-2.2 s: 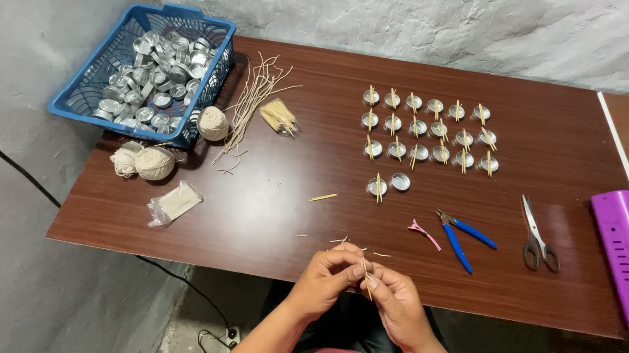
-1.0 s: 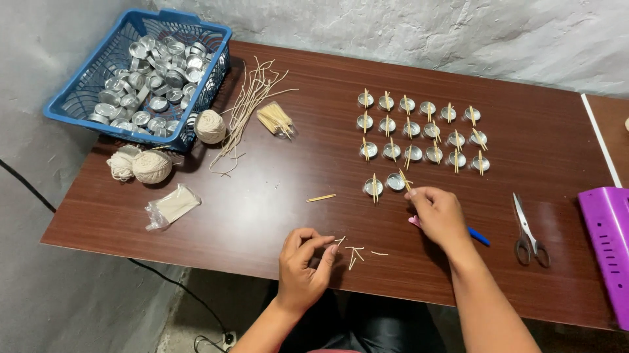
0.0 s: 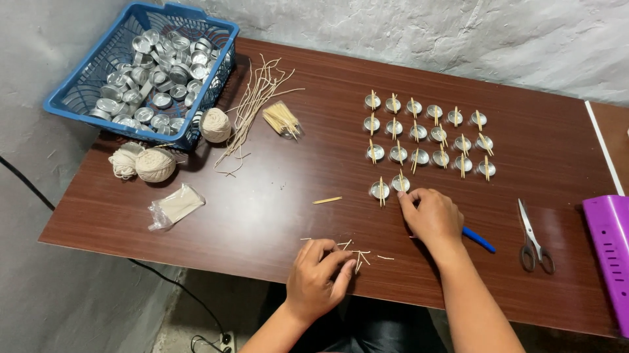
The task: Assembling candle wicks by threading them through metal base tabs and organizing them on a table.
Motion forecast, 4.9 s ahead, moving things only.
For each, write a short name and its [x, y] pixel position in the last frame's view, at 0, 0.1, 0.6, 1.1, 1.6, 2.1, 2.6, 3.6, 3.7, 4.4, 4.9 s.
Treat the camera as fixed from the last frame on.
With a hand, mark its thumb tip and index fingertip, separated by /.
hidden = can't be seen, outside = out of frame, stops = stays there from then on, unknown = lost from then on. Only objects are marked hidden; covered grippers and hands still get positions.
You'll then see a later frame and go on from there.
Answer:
left hand: [352, 259]/[348, 255] [352, 260]/[347, 254] [353, 260]/[349, 256] [352, 260]/[348, 256] [345, 259]/[344, 255] [322, 254]/[322, 237] [302, 238]/[303, 245] [330, 246]/[329, 244] [330, 245]/[329, 239] [138, 111]/[137, 106] [141, 114]/[149, 122]
right hand: [399, 192]/[406, 208] [398, 194]/[405, 207] [392, 209]/[410, 209] [385, 195]/[403, 201] [402, 205]/[421, 215] [376, 267]/[381, 248] [383, 257]/[385, 257] [386, 260]/[382, 255] [384, 258]/[380, 253] [381, 259]/[381, 248] [378, 260]/[379, 249]

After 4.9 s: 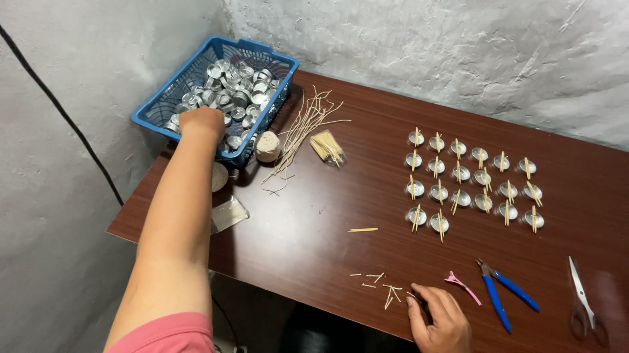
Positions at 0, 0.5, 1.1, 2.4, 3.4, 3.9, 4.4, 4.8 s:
short white wick piece: [411, 294] [411, 294] [412, 293] [420, 301] [419, 295] [424, 293] stops
left hand: [206, 130]/[211, 138] [214, 118]/[215, 107] [210, 98]/[210, 93] [321, 252]/[340, 240] [359, 259]/[352, 257] [355, 261]/[354, 264] [373, 259]/[367, 263] [362, 251]/[362, 258]
right hand: [411, 298]/[413, 287] [412, 297]/[413, 284] [412, 298]/[415, 285] [424, 304]/[422, 295] [424, 296]/[422, 298] [422, 298]/[422, 288] stops

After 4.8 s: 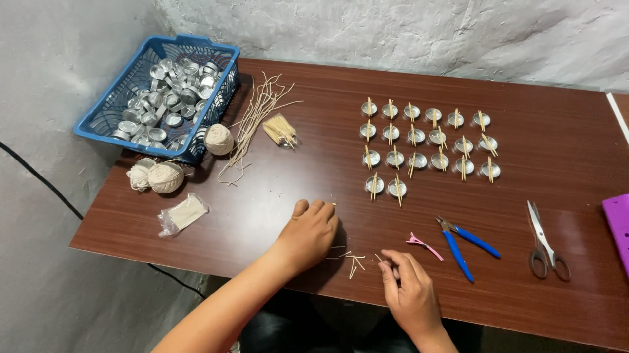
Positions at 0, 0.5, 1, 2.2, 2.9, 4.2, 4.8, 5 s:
short white wick piece: [378, 258] [377, 258] [378, 260] [368, 272] [369, 277] [399, 253] [408, 260] [407, 260]
left hand: [324, 227]/[325, 234] [321, 232]/[319, 241] [334, 226]/[326, 228] [368, 276]/[363, 280] [370, 281]/[363, 285] [304, 210]/[307, 203] [307, 198]/[309, 195] [309, 194]/[308, 190]
right hand: [382, 265]/[383, 254] [381, 266]/[382, 253] [382, 267]/[383, 254] [373, 273]/[368, 272] [373, 277]/[373, 283] [401, 259]/[398, 249] [407, 266]/[407, 256] [406, 266]/[405, 256]

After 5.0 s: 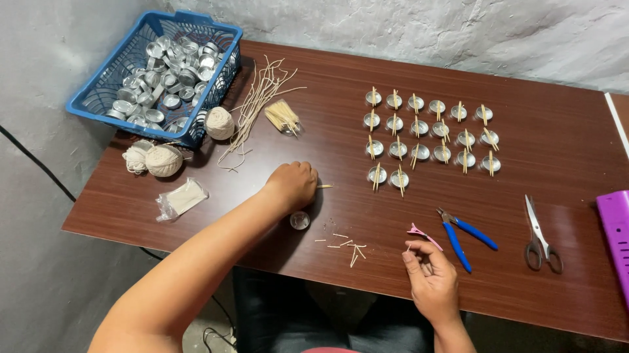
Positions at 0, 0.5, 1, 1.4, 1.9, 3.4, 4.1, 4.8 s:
split wooden stick: [320, 186] [261, 197] [266, 208] [262, 249] [252, 273] [364, 301] [362, 302] [360, 304]
short white wick piece: [408, 249] [406, 251] [403, 251] [401, 251] [398, 252] [369, 292] [364, 293] [363, 296]
left hand: [309, 182]/[308, 178] [244, 199]/[243, 199] [283, 261]/[264, 209] [241, 266]/[261, 252] [242, 274]/[250, 267] [364, 311]/[362, 305] stops
right hand: [406, 255]/[406, 246] [404, 257]/[404, 248] [402, 257]/[403, 248] [399, 257]/[400, 249] [397, 258]/[397, 248] [374, 291]/[371, 292] [373, 292]/[370, 295] [367, 295]/[365, 300]

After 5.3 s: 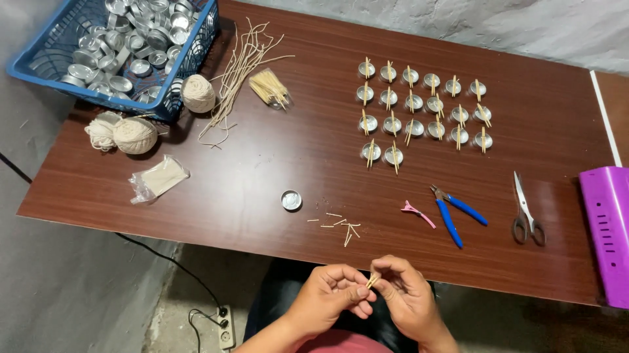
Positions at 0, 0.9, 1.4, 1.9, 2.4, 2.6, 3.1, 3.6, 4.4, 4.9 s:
split wooden stick: [371, 281] [372, 276] [365, 267] [339, 228] [352, 239] [367, 258] [370, 250] [369, 247] [374, 253] [373, 263]
short white wick piece: hidden hidden hidden hidden [356, 244] [370, 263] hidden hidden hidden [370, 260]
left hand: [367, 291]/[368, 287] [366, 277]/[370, 281] [359, 270]/[360, 276] [337, 232]/[341, 233] [350, 240]/[352, 241] [365, 260]/[366, 260] [364, 254]/[368, 249] [363, 249]/[369, 244] [363, 256]/[374, 254] [372, 269]/[374, 266]
right hand: [377, 283]/[376, 265] [371, 277]/[365, 271] [363, 270]/[358, 265] [381, 266]/[384, 240] [387, 276]/[386, 274] [401, 251]/[397, 251] [374, 251]/[369, 252] [376, 253]/[375, 252] [379, 253]/[382, 257] [374, 258]/[384, 270]

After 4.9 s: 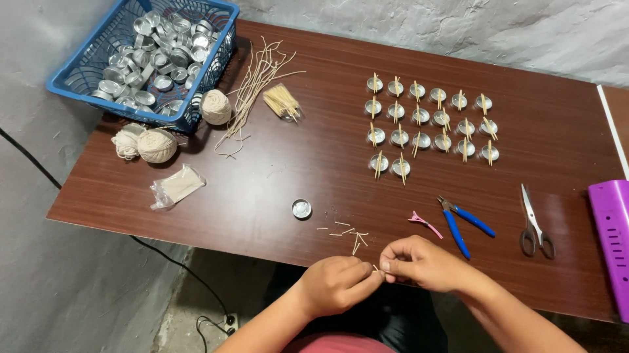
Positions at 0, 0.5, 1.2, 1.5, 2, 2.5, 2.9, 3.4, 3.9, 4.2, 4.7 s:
split wooden stick: [377, 271] [375, 272] [373, 269] [375, 268] [371, 270] [373, 278] [372, 274] [371, 273] [366, 267] stops
left hand: [376, 276]/[378, 274] [357, 272]/[368, 274] [358, 272]/[373, 270] [359, 274]/[372, 272] [364, 272]/[366, 267] [367, 278]/[357, 270] [365, 274]/[353, 270] [366, 273]/[352, 270] [362, 271]/[354, 268] [362, 269]/[353, 268] [359, 267]/[349, 269]
right hand: [379, 266]/[389, 278] [384, 276]/[378, 264] [370, 280]/[370, 269] [372, 278]/[368, 273] [370, 275]/[366, 273] [373, 279]/[369, 279] [372, 275]/[371, 275] [371, 271]/[371, 276] [367, 273]/[362, 273] [368, 272]/[363, 273] [374, 261]/[370, 263]

